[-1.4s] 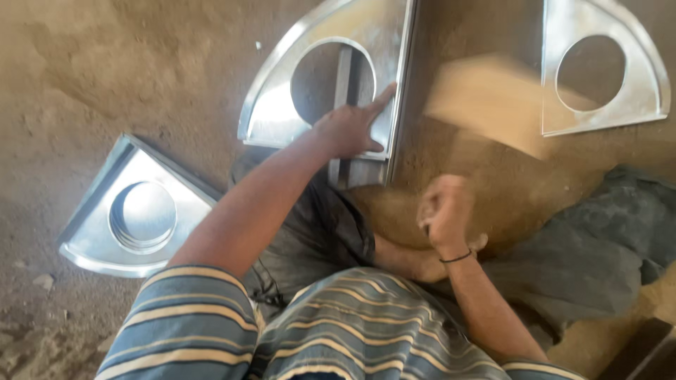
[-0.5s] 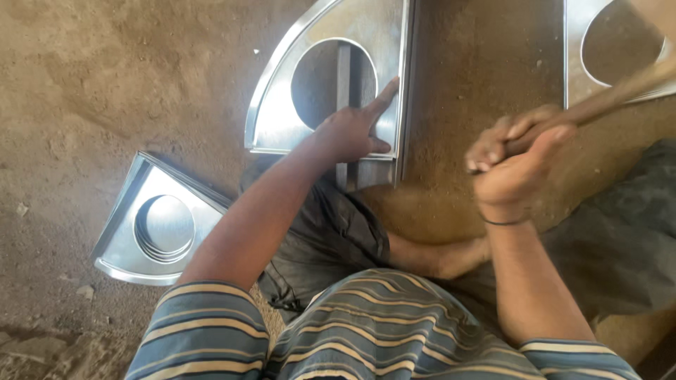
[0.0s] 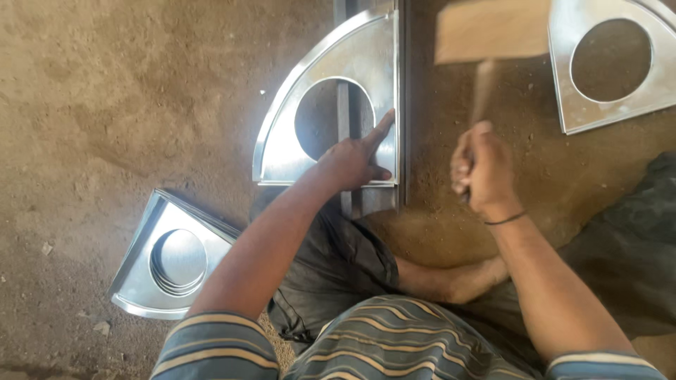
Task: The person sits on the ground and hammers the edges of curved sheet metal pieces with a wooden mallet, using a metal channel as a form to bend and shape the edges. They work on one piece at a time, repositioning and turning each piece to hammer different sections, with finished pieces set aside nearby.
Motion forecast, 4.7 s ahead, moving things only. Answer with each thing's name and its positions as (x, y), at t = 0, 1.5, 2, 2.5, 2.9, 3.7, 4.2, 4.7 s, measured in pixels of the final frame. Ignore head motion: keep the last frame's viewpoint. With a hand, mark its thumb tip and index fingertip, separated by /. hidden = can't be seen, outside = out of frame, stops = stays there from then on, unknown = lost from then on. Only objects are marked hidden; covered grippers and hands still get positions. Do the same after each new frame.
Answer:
wooden mallet: (490, 47) (442, 10) (559, 51) (472, 100) (535, 158) (450, 170) (462, 211) (458, 201)
quarter-circle metal sheet with round hole: (338, 112) (327, 114) (329, 116) (331, 122) (329, 131) (329, 115) (326, 112) (545, 63)
left hand: (388, 180)/(388, 110) (382, 181)/(380, 107) (382, 183)/(379, 114) (382, 187)/(382, 123) (382, 186)/(381, 124) (380, 182)/(381, 119) (378, 141)/(359, 130) (574, 135)/(585, 91)
right hand: (481, 135)/(462, 161) (463, 72)/(453, 108) (499, 113)/(467, 140) (470, 163)/(448, 188) (483, 207)/(458, 224) (447, 234)/(433, 256) (451, 259)/(450, 270) (433, 252)/(434, 264)

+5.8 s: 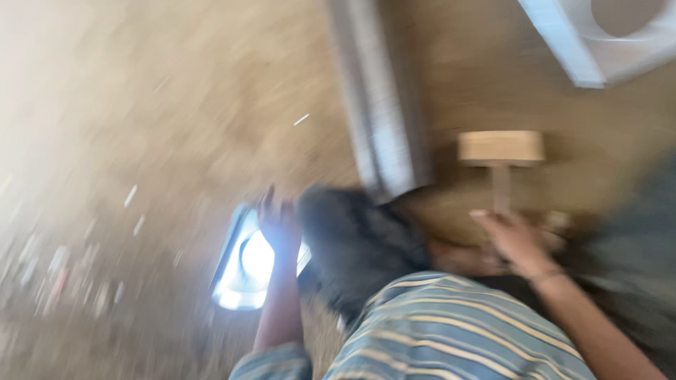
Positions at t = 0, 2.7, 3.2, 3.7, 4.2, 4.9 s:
wooden mallet: (501, 156) (424, 131) (431, 140) (479, 147) (478, 139) (478, 139)
quarter-circle metal sheet with round hole: (256, 260) (250, 267) (224, 271) (230, 202) (358, 162) (350, 80)
left hand: (295, 201)/(279, 191) (265, 292)/(249, 312) (234, 279)/(224, 282) (227, 238)/(232, 216) (323, 203)/(343, 162) (370, 138)/(353, 109)
right hand: (479, 216)/(484, 231) (439, 200)/(445, 198) (454, 207)/(454, 205) (482, 194)/(500, 172) (427, 155)/(428, 165) (399, 101)/(414, 119)

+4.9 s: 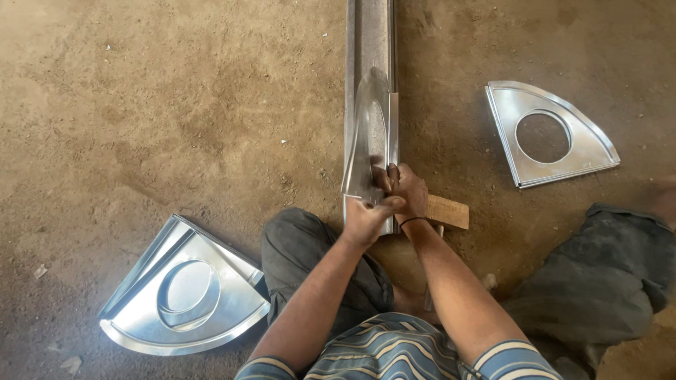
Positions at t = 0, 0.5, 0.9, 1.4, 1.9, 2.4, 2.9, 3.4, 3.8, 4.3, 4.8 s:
wooden mallet: (446, 213) (446, 213) (446, 213) (446, 213) (449, 207) (588, 238) (595, 226) (621, 233) (464, 194) (440, 199) (514, 204)
quarter-circle metal sheet with round hole: (370, 142) (362, 143) (361, 142) (358, 146) (359, 148) (362, 147) (361, 144) (357, 145) (361, 142) (355, 145) (353, 150)
left hand: (395, 196)/(377, 168) (387, 190)/(378, 183) (382, 195)/(370, 173) (379, 190)/(377, 191) (380, 191)/(374, 179) (381, 193)/(371, 172) (380, 193)/(369, 174) (375, 190)/(367, 166) (378, 185)/(370, 170) (368, 188)/(366, 171) (373, 193)/(370, 179)
right hand: (387, 168)/(393, 185) (387, 166)/(392, 179) (389, 191)/(395, 193) (398, 193)/(399, 195) (441, 264)/(445, 269) (485, 292)/(471, 290) (494, 275)/(472, 279) (526, 269)/(497, 267) (448, 253)/(447, 257) (441, 244)/(436, 260) (455, 249)/(445, 257)

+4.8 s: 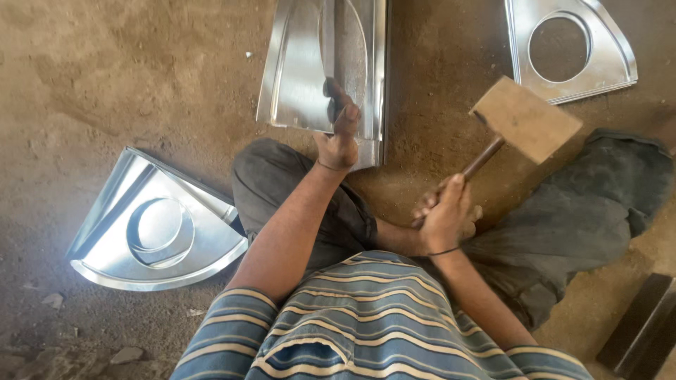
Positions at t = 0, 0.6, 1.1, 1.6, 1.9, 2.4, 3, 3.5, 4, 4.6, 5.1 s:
wooden mallet: (518, 127) (495, 139) (430, 111) (408, 47) (408, 45) (409, 45) outside outside (434, 3) outside (414, 17)
quarter-circle metal sheet with round hole: (330, 58) (331, 57) (339, 45) (327, 82) (353, 82) (352, 89) (351, 92) (342, 97) (340, 98) (340, 94) (332, 86)
left hand: (354, 114)/(351, 97) (357, 111)/(354, 95) (366, 114)/(352, 88) (339, 89)/(326, 59) (378, 37)/(364, 20) (366, 27)/(366, 26) (368, 42)/(367, 32) (364, 37)/(364, 29) (362, 47)/(362, 38) (365, 41)/(365, 33) (340, 120)/(363, 109)
right hand: (443, 178)/(431, 187) (435, 180)/(426, 194) (404, 169)/(408, 179) (375, 128)/(391, 132) (376, 126)/(387, 125) (381, 122)/(390, 129) (435, 70)/(426, 95) (471, 65)/(450, 86) (459, 75)/(433, 98) (411, 75)/(407, 100) (377, 101)/(383, 108)

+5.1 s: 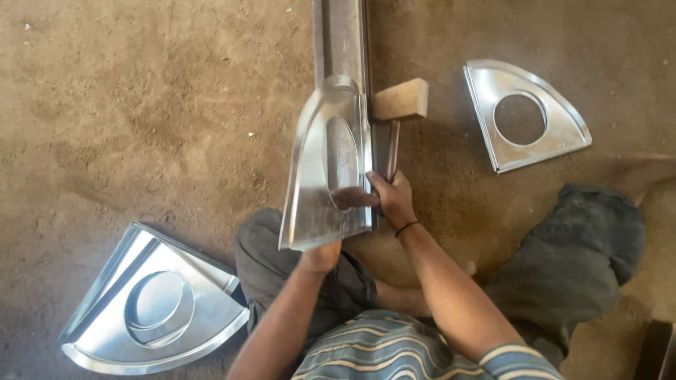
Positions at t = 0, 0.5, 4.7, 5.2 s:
wooden mallet: (399, 109) (495, 68) hidden hidden
left hand: (342, 200)/(361, 186) (314, 203)/(332, 203) unknown
right hand: (372, 173)/(378, 179) (455, 186)/(439, 197) unknown

